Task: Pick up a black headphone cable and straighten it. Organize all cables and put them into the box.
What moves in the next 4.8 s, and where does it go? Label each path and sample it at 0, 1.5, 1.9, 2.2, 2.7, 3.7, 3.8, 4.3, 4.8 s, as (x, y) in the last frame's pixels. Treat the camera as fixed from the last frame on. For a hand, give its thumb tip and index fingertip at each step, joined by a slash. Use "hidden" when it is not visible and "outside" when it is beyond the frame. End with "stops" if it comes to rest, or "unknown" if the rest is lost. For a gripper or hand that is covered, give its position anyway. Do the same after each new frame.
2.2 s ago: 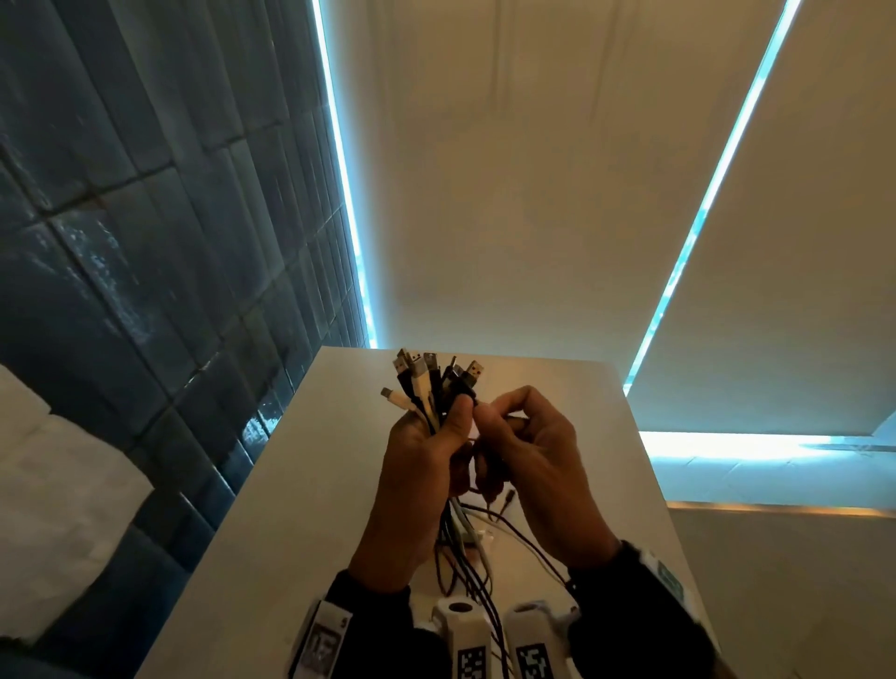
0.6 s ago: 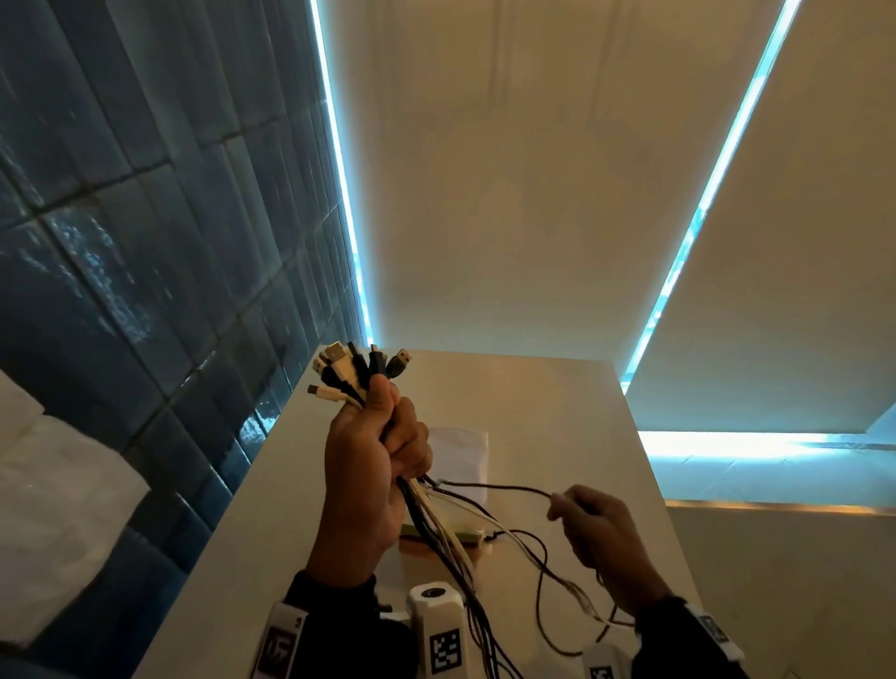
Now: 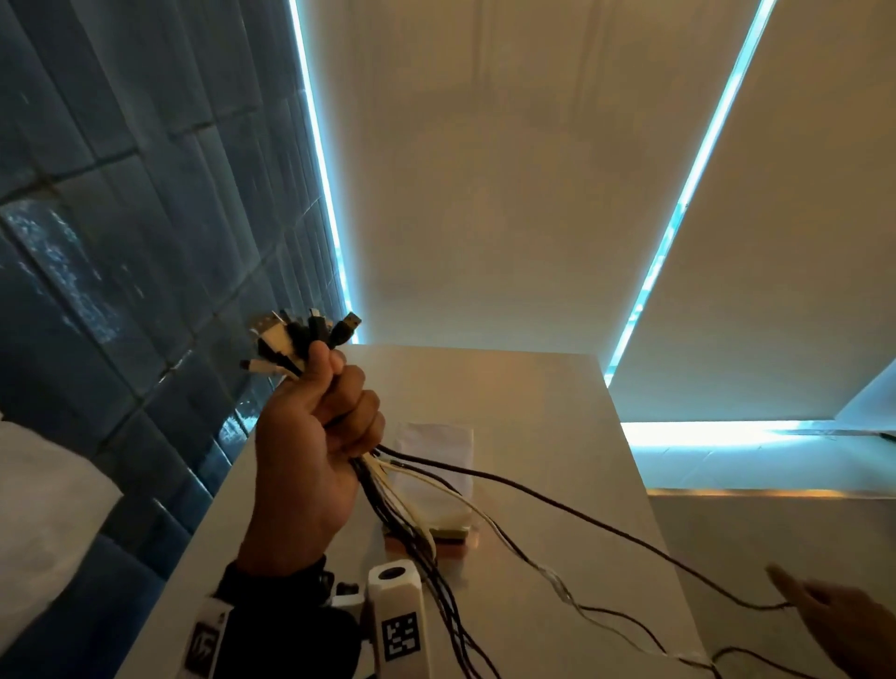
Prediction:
bundle of black and white cables: (371, 469) (491, 397) (500, 400) (449, 394) (490, 413) (441, 470) (451, 488) (484, 477) (491, 460)
left hand: (321, 347)/(338, 376) (466, 273)/(510, 281) (494, 291)/(506, 327) (394, 250)/(408, 276) (468, 281)/(485, 312) (418, 365)/(420, 397) (439, 385)/(440, 422) (521, 488)/(521, 507) (531, 460)/(495, 500)
right hand: (790, 565)/(784, 614) (617, 587)/(610, 477) (484, 445)/(505, 469) (562, 580)/(620, 618) (621, 562)/(607, 473) (548, 497)/(589, 523) (548, 463)/(592, 487) (508, 409)/(515, 422) (531, 426)/(551, 445)

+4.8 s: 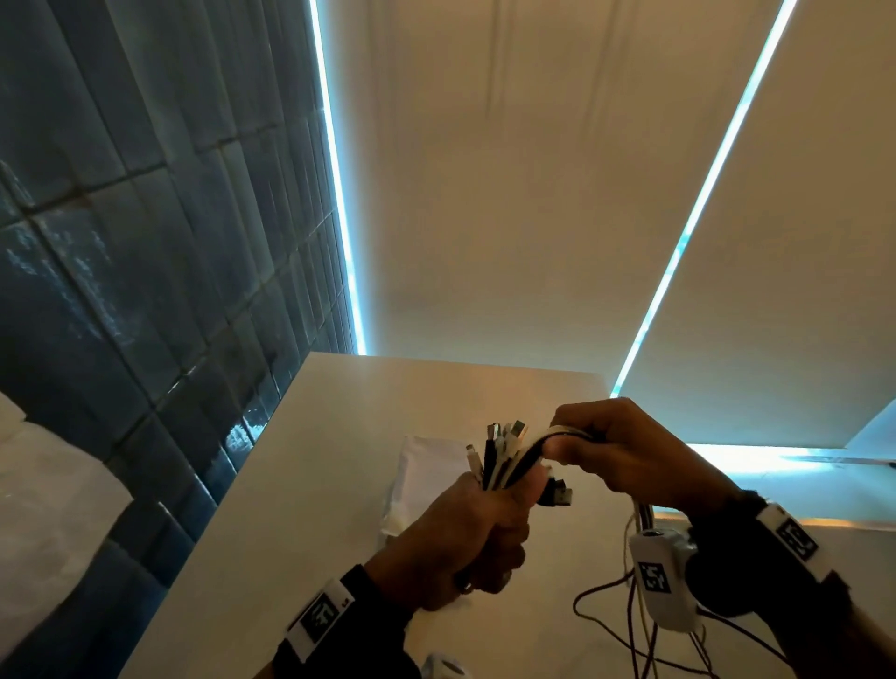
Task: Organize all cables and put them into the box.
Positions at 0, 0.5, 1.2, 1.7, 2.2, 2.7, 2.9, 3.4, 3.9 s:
bundle of black and white cables: (504, 476) (471, 449) (465, 454) (451, 465) (423, 463) (456, 500) (485, 495) (486, 488) (464, 473)
left hand: (544, 478)/(507, 517) (489, 429)/(458, 484) (479, 400)/(485, 444) (432, 369)/(442, 411) (411, 375)/(413, 415) (503, 471)/(474, 481) (535, 503)/(543, 488) (533, 493)/(546, 497) (513, 471)/(522, 471)
right hand: (544, 444)/(563, 464) (586, 427)/(561, 440) (480, 496)/(500, 483) (515, 519)/(508, 584) (528, 539)/(551, 585) (550, 472)/(574, 505) (516, 444)/(530, 466) (501, 432)/(506, 444) (520, 432)/(527, 442)

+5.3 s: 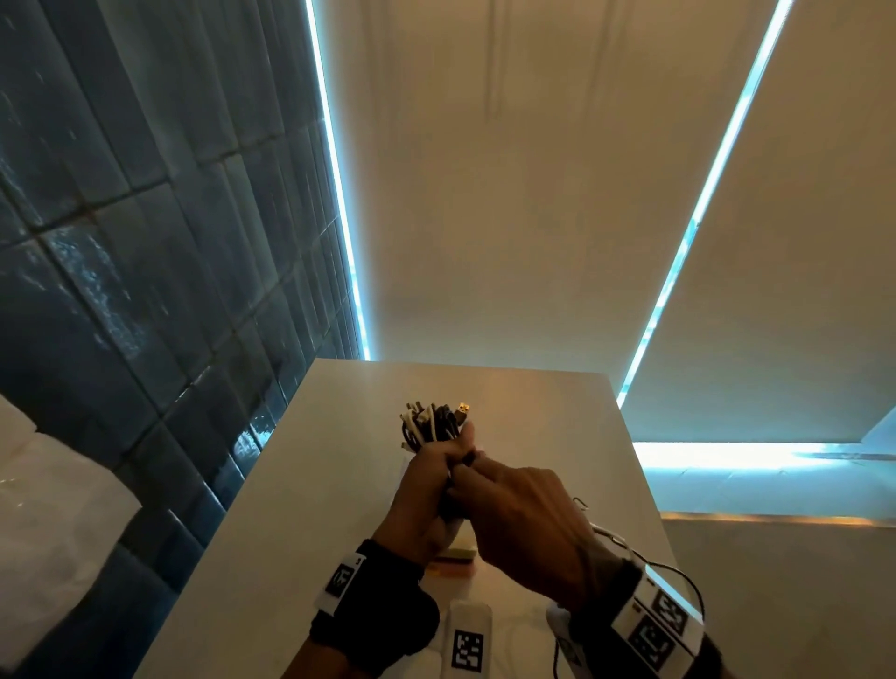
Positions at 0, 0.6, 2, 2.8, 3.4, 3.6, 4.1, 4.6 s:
bundle of black and white cables: (438, 441) (411, 451) (464, 492) (435, 476) (420, 468) (442, 470) (426, 451) (413, 459)
left hand: (474, 425)/(476, 447) (417, 391)/(422, 407) (504, 511)/(507, 489) (480, 449)/(456, 483) (459, 444)/(457, 449) (479, 439)/(467, 461) (470, 447)/(458, 471) (438, 429)/(436, 444)
right hand: (471, 514)/(458, 507) (492, 510)/(475, 565) (498, 449)/(509, 438) (530, 433)/(543, 464) (564, 460)/(544, 487) (526, 434)/(507, 440) (443, 504)/(433, 474) (443, 521)/(453, 506)

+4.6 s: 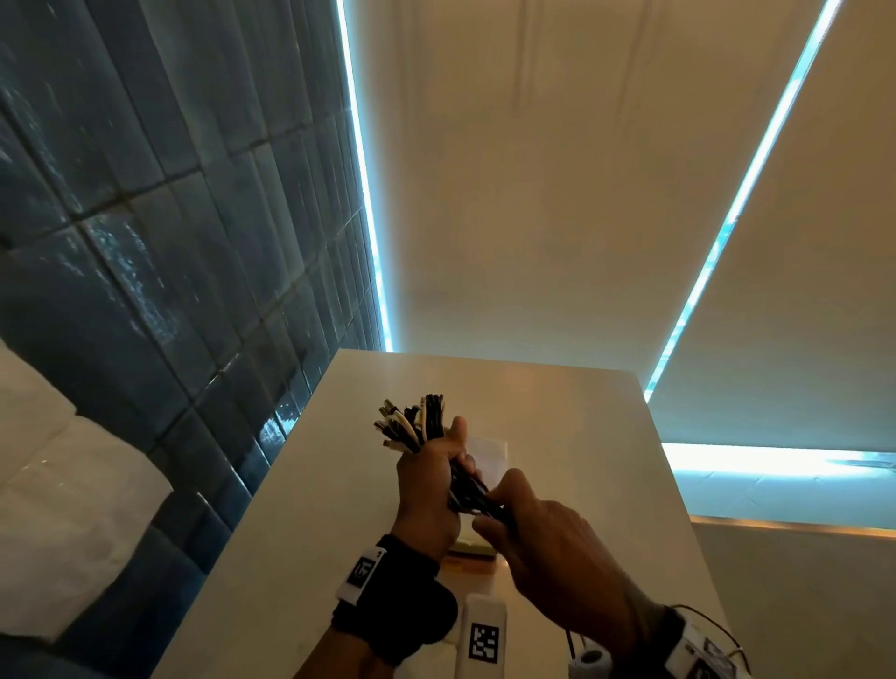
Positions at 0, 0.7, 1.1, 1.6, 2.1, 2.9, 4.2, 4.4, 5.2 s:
bundle of black and white cables: (441, 455) (435, 456) (453, 471) (490, 489) (498, 496) (451, 484) (370, 422) (397, 430) (449, 440)
left hand: (466, 424)/(464, 440) (439, 403)/(442, 428) (490, 432)/(469, 455) (538, 495)/(557, 475) (543, 515)/(549, 489) (490, 462)/(471, 482) (404, 399)/(378, 416) (431, 405)/(408, 417) (484, 403)/(477, 421)
right hand: (472, 519)/(482, 504) (533, 519)/(496, 512) (543, 509)/(524, 514) (526, 461)/(528, 464) (524, 471)/(530, 430) (595, 483)/(582, 517) (497, 563)/(488, 596) (521, 516)/(490, 526) (492, 535)/(494, 574)

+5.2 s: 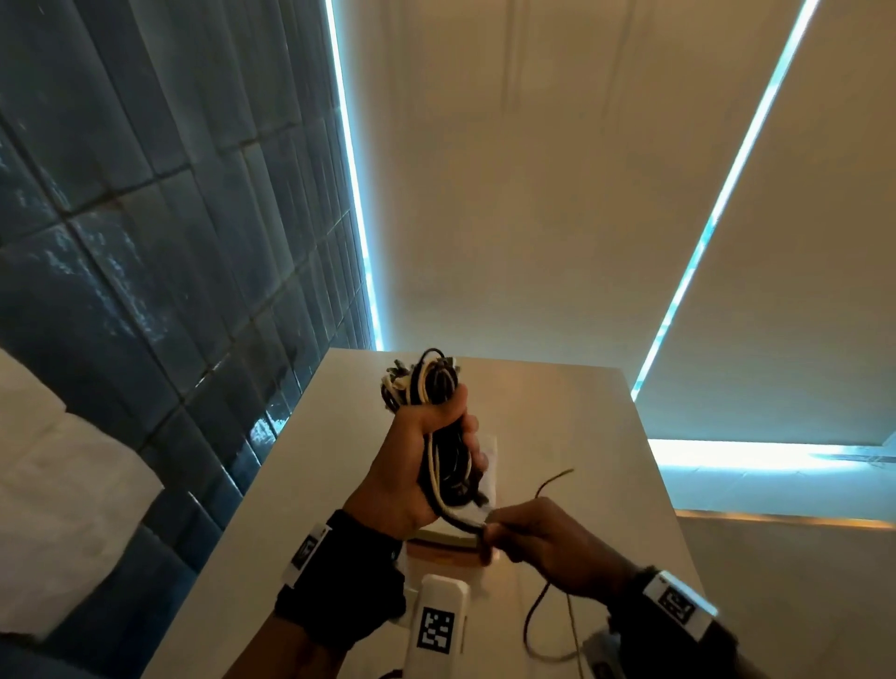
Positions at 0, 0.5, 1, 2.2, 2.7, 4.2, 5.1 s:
bundle of black and white cables: (440, 431) (465, 498) (471, 501) (439, 490) (453, 476) (448, 467) (467, 506)
left hand: (473, 395)/(467, 413) (509, 506)/(513, 494) (520, 511)/(513, 508) (476, 471)/(474, 477) (467, 425)/(482, 450) (493, 475)/(484, 456) (509, 509)/(515, 496)
right hand: (481, 523)/(484, 561) (541, 440)/(559, 451) (528, 432)/(539, 429) (571, 453)/(557, 488) (470, 450)/(458, 466) (486, 536)/(483, 550) (510, 464)/(520, 445)

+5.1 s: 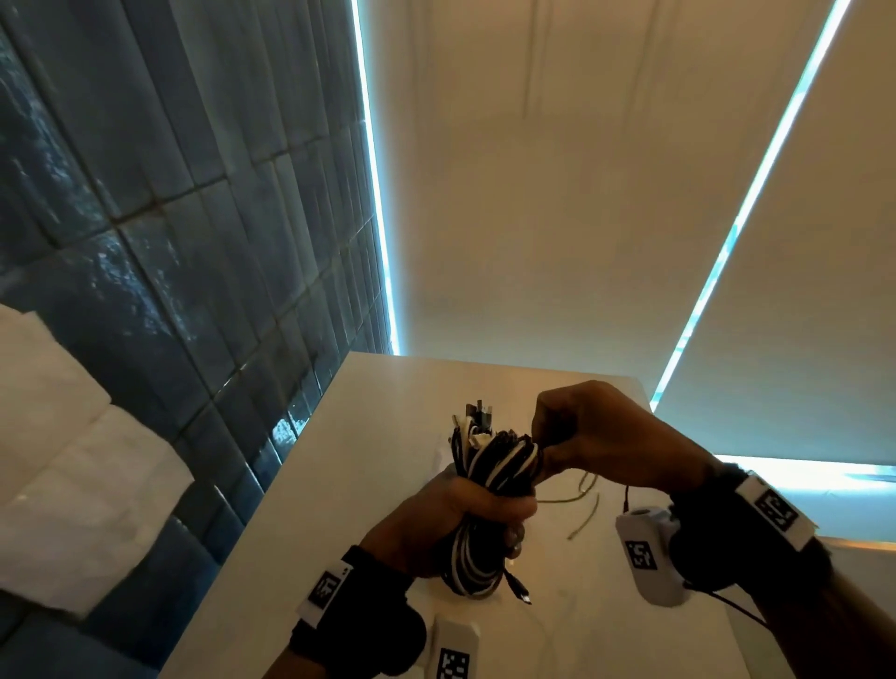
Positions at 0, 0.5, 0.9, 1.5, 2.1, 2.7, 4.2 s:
bundle of black and white cables: (486, 504) (469, 497) (496, 505) (446, 477) (434, 437) (431, 444) (466, 501)
left hand: (527, 508)/(532, 496) (516, 491)/(507, 498) (553, 496)/(536, 491) (465, 440)/(468, 459) (467, 439)/(452, 443) (461, 432)/(444, 438) (503, 514)/(513, 499)
right hand: (528, 465)/(538, 446) (555, 440)/(563, 477) (508, 411)/(522, 435) (493, 456)/(492, 470) (450, 521)/(443, 515) (484, 499)/(461, 535) (517, 460)/(519, 455)

